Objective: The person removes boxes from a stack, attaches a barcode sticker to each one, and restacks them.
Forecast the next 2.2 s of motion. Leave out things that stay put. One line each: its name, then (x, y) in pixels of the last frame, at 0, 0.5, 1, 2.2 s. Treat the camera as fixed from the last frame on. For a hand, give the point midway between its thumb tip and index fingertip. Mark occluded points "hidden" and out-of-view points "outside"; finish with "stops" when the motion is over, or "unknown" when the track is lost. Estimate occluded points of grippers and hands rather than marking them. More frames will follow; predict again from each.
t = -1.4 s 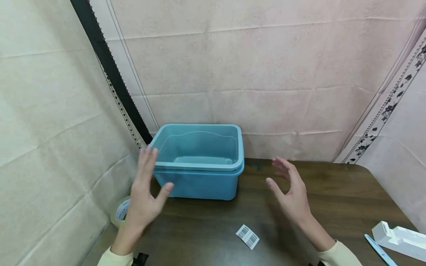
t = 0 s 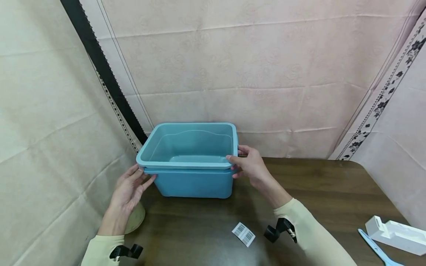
right hand: (229, 152) (230, 150) (230, 142) (234, 140)

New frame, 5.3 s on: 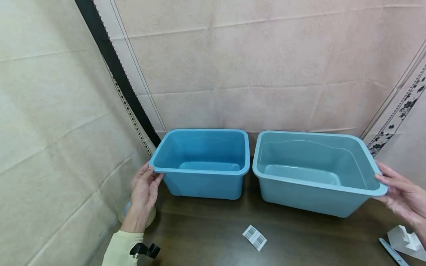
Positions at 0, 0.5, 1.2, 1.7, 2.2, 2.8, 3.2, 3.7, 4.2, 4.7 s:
barcode sticker: (250, 233) (250, 233) (250, 233) (250, 233) (250, 233) (250, 234) (252, 228) (253, 208) (256, 203) (255, 208)
barcode sticker: (259, 242) (259, 242) (259, 242) (259, 242) (259, 242) (257, 242) (259, 234) (263, 215) (263, 210) (259, 215)
white sticker backing paper: (254, 238) (254, 238) (254, 238) (254, 238) (254, 238) (254, 238) (256, 231) (258, 211) (259, 207) (258, 212)
left hand: (151, 162) (152, 161) (149, 161) (221, 190) (248, 224) (253, 238) (255, 230) (258, 210) (254, 207) (255, 207)

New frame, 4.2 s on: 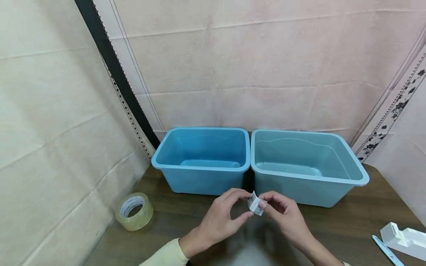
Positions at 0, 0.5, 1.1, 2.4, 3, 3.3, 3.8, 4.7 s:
barcode sticker: (253, 201) (252, 206) (253, 207) (234, 208) (233, 206) (238, 206) (237, 200) (219, 194)
barcode sticker: (260, 208) (256, 212) (260, 210) (262, 245) stops
white sticker backing paper: (256, 205) (255, 209) (257, 209) (254, 246) (246, 251) stops
left hand: (251, 205) (252, 205) (251, 205) (230, 207) (229, 208) (232, 208) (230, 204) (213, 195)
right hand: (257, 201) (253, 205) (256, 204) (257, 237) (251, 228) (240, 210) (239, 207) (224, 194)

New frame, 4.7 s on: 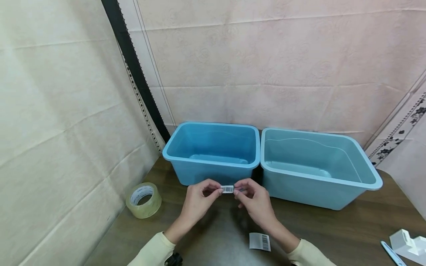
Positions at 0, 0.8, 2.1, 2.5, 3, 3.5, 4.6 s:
barcode sticker: (228, 189) (210, 175) (207, 170) stops
left hand: (221, 189) (205, 179) (201, 174) (199, 173) (202, 173) (209, 183) (256, 240)
right hand: (232, 189) (212, 180) (210, 178) (212, 176) (212, 177) (238, 191) (261, 241)

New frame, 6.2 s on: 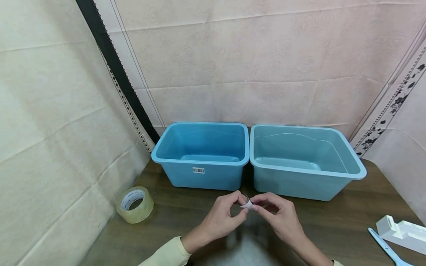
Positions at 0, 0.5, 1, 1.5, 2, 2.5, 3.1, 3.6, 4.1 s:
barcode sticker: (250, 203) (254, 204) (261, 206) (256, 210) (256, 209) (259, 209) (284, 196) (303, 184) (304, 180)
white sticker backing paper: (248, 206) (249, 207) (243, 219) (237, 236) stops
left hand: (247, 209) (246, 210) (239, 221) (230, 235) (244, 219) (255, 208) (279, 196) (298, 188) (301, 187)
right hand: (250, 202) (256, 203) (263, 203) (260, 208) (259, 209) (261, 210) (288, 195) (306, 185) (307, 181)

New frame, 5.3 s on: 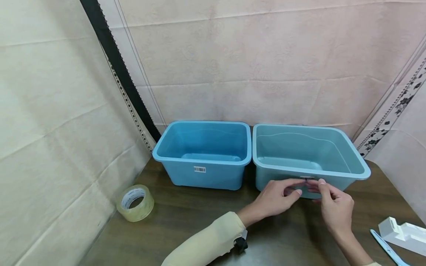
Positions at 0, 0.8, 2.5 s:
left hand: (301, 185) (263, 178) unknown
right hand: (315, 179) (375, 171) unknown

